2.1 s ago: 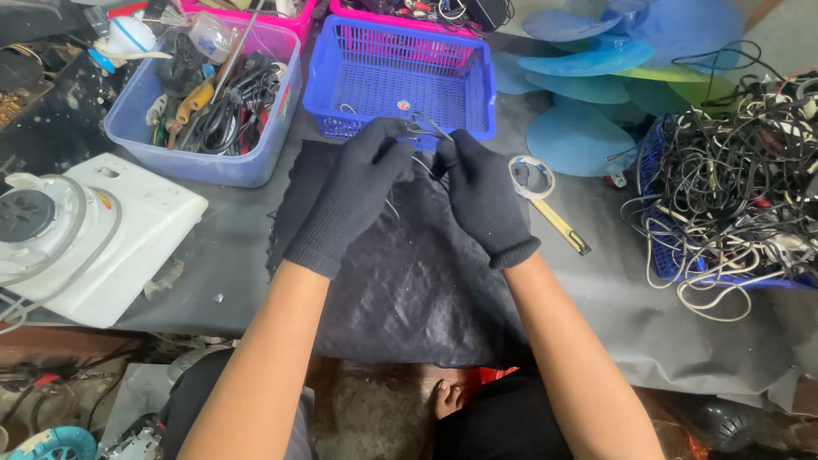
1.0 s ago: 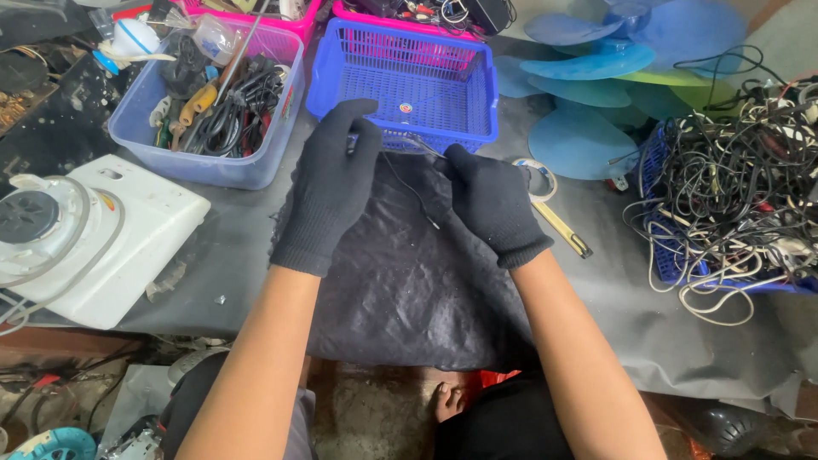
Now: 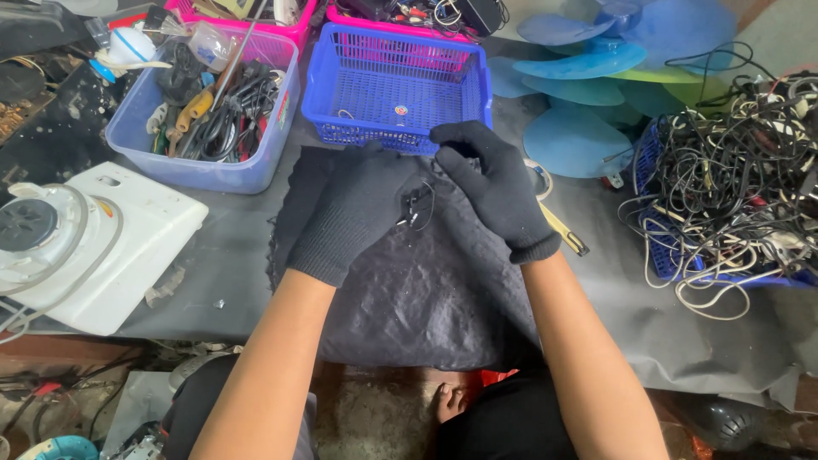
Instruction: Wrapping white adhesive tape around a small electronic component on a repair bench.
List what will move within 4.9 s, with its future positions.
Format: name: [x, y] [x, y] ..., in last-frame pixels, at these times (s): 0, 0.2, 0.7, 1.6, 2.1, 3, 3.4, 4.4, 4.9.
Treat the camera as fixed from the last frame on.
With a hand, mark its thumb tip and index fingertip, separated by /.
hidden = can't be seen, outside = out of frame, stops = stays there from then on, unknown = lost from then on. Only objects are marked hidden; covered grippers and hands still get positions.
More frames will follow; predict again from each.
thin grey earphone cable bundle: [414, 202] [420, 186] [426, 177] [416, 164] [464, 154] [512, 141] [510, 133] [398, 174] [432, 176]
left hand: [416, 178]/[408, 181] [415, 191]/[411, 189] [416, 179]/[415, 172] [425, 135]/[427, 125] [436, 156]/[438, 148] [477, 196]/[468, 176] [444, 170]/[444, 161] [378, 143]/[390, 133] [429, 164]/[434, 169]
right hand: [434, 147]/[430, 135] [417, 162]/[404, 166] [426, 168]/[438, 199] [424, 151]/[423, 185] [480, 125]/[462, 145] [532, 119]/[504, 141] [522, 104]/[491, 127] [409, 189]/[415, 186] [435, 189]/[433, 184]

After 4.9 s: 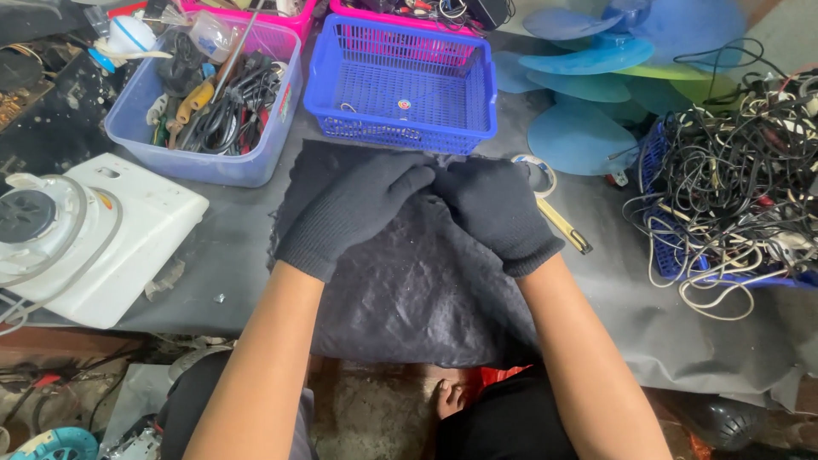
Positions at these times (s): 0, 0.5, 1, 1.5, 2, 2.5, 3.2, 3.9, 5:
thin grey earphone cable bundle: [437, 171] [440, 173] [439, 184] [437, 169] [435, 157] [441, 150] [437, 139] [440, 144] [440, 161]
left hand: [434, 159]/[439, 165] [397, 188]/[399, 190] [409, 187]/[412, 183] [430, 158]/[420, 175] [438, 155]/[437, 162] [442, 152]/[445, 144] [434, 142]/[438, 121] [433, 143]/[437, 130] [442, 141]/[435, 133]
right hand: [440, 185]/[438, 180] [417, 187]/[422, 160] [435, 176]/[424, 184] [444, 174]/[446, 172] [445, 171]/[448, 162] [454, 166]/[465, 164] [444, 148]/[442, 169] [434, 154]/[446, 203] [433, 163]/[433, 175]

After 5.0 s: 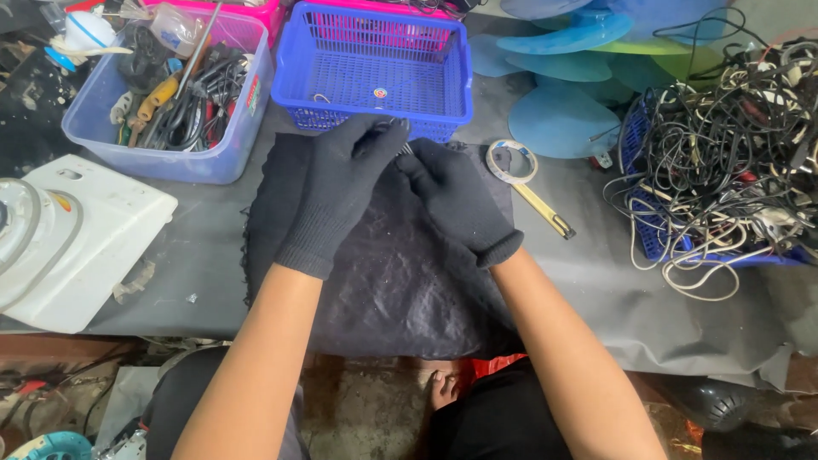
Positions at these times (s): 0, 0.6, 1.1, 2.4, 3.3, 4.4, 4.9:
thin grey earphone cable bundle: [405, 148] [410, 172] [406, 155] [443, 162] [402, 118] [430, 112] [454, 127]
white adhesive tape roll: [511, 161] [511, 161] [511, 161] [511, 160] [468, 159] [430, 171] [440, 175]
left hand: [404, 127]/[398, 120] [410, 160]/[407, 151] [382, 157]/[377, 171] [429, 173]/[412, 175] [388, 126]/[387, 150] [429, 144]/[419, 131] [438, 171]/[433, 145]
right hand: [397, 151]/[400, 164] [417, 180]/[423, 173] [420, 174]/[431, 173] [496, 180]/[498, 159] [495, 148]/[505, 130] [455, 145]/[448, 154] [440, 156]/[446, 165]

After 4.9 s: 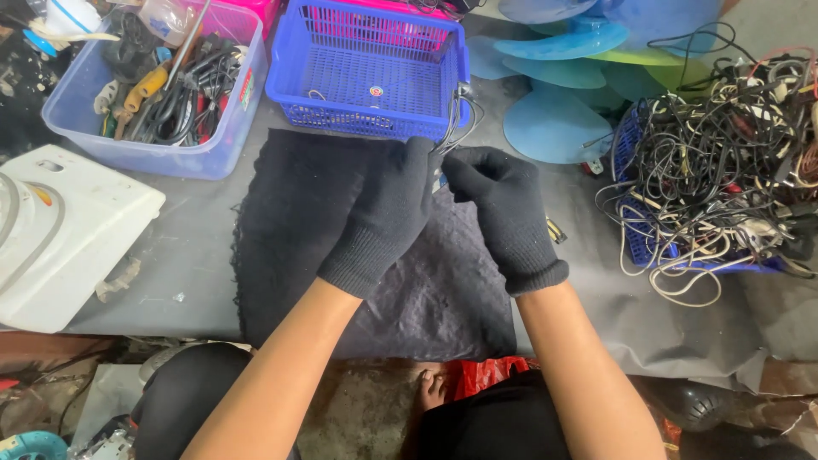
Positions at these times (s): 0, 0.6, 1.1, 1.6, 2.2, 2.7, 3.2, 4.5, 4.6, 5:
thin grey earphone cable bundle: [452, 128] [442, 125] [437, 122] [425, 122] [419, 110] [432, 125] [445, 134] [428, 151] [429, 156] [425, 157]
white adhesive tape roll: [437, 176] [438, 175] [434, 169] [418, 177] [430, 178] [449, 204] [465, 186] [481, 174] stops
left hand: [434, 172]/[431, 146] [428, 167]/[418, 141] [419, 150]/[403, 162] [427, 169]/[403, 145] [418, 148]/[401, 131] [413, 152]/[413, 110] [402, 176]/[412, 164] [408, 180]/[425, 143] [409, 181]/[425, 146] [410, 175]/[403, 100]
right hand: [439, 157]/[443, 166] [445, 154]/[441, 165] [439, 151]/[439, 157] [445, 164]/[442, 153] [441, 157]/[439, 142] [438, 171]/[428, 166] [439, 177]/[427, 169] [463, 157]/[437, 168] [459, 150]/[432, 168] [460, 163]/[423, 170]

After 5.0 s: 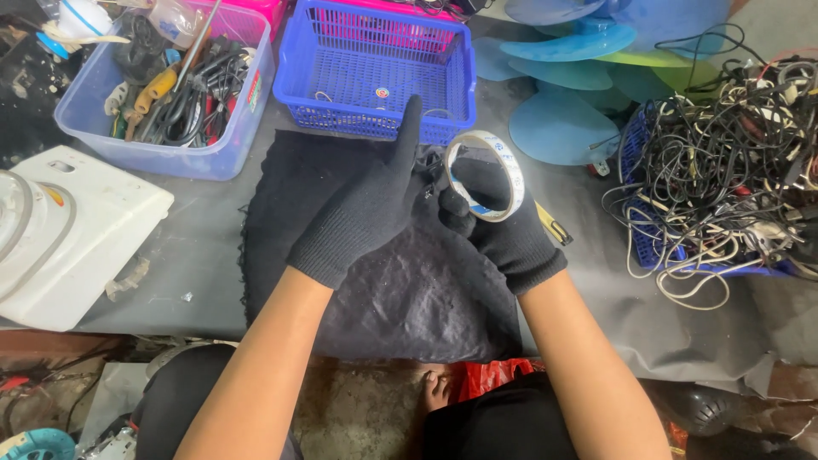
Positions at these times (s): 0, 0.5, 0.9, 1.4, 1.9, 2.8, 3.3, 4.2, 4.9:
thin grey earphone cable bundle: [432, 158] [431, 165] [428, 165] [421, 151] [396, 123] [430, 174] [419, 163] [401, 146] [394, 150]
white adhesive tape roll: [484, 175] [486, 174] [487, 176] [484, 175] [444, 210] [442, 208] [442, 208] [442, 208] [451, 192]
left hand: [417, 177]/[411, 102] [416, 183]/[427, 129] [415, 170]/[411, 133] [401, 163]/[415, 104] [381, 131]/[390, 86] [413, 186]/[425, 123] [430, 158]/[431, 148] [392, 149]/[375, 166] [399, 162]/[369, 177]
right hand: [468, 164]/[430, 172] [452, 170]/[418, 174] [445, 172]/[416, 171] [448, 149]/[437, 164] [446, 186]/[448, 182] [420, 177]/[417, 175] [418, 170]/[415, 176] [452, 161]/[462, 156] [431, 198]/[443, 201]

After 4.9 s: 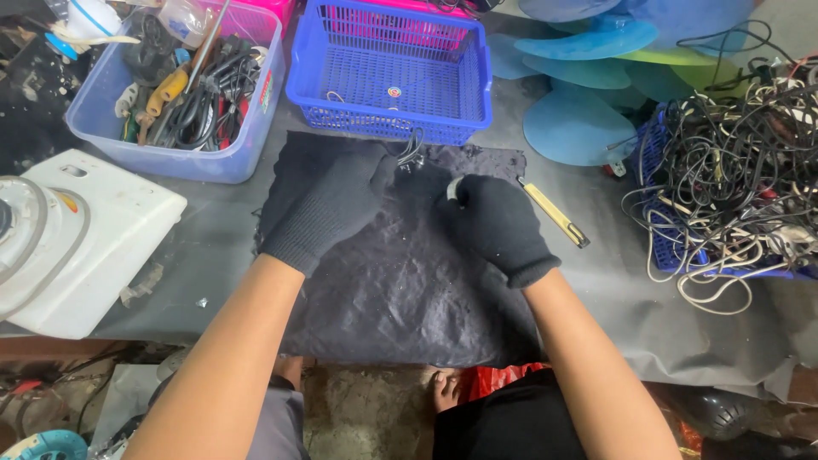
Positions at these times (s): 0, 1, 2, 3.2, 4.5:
thin grey earphone cable bundle: [408, 155] [424, 152] [428, 157] [451, 160] [457, 149]
white adhesive tape roll: [468, 199] [439, 202] [450, 202] [442, 213] [435, 174]
left hand: [413, 166]/[381, 181] [401, 168]/[392, 168] [400, 182]/[418, 162] [407, 195]/[423, 188] [427, 154]/[429, 155]
right hand: [446, 204]/[458, 207] [460, 173]/[442, 185] [465, 196]/[455, 200] [426, 206]/[432, 186] [419, 159]/[420, 158]

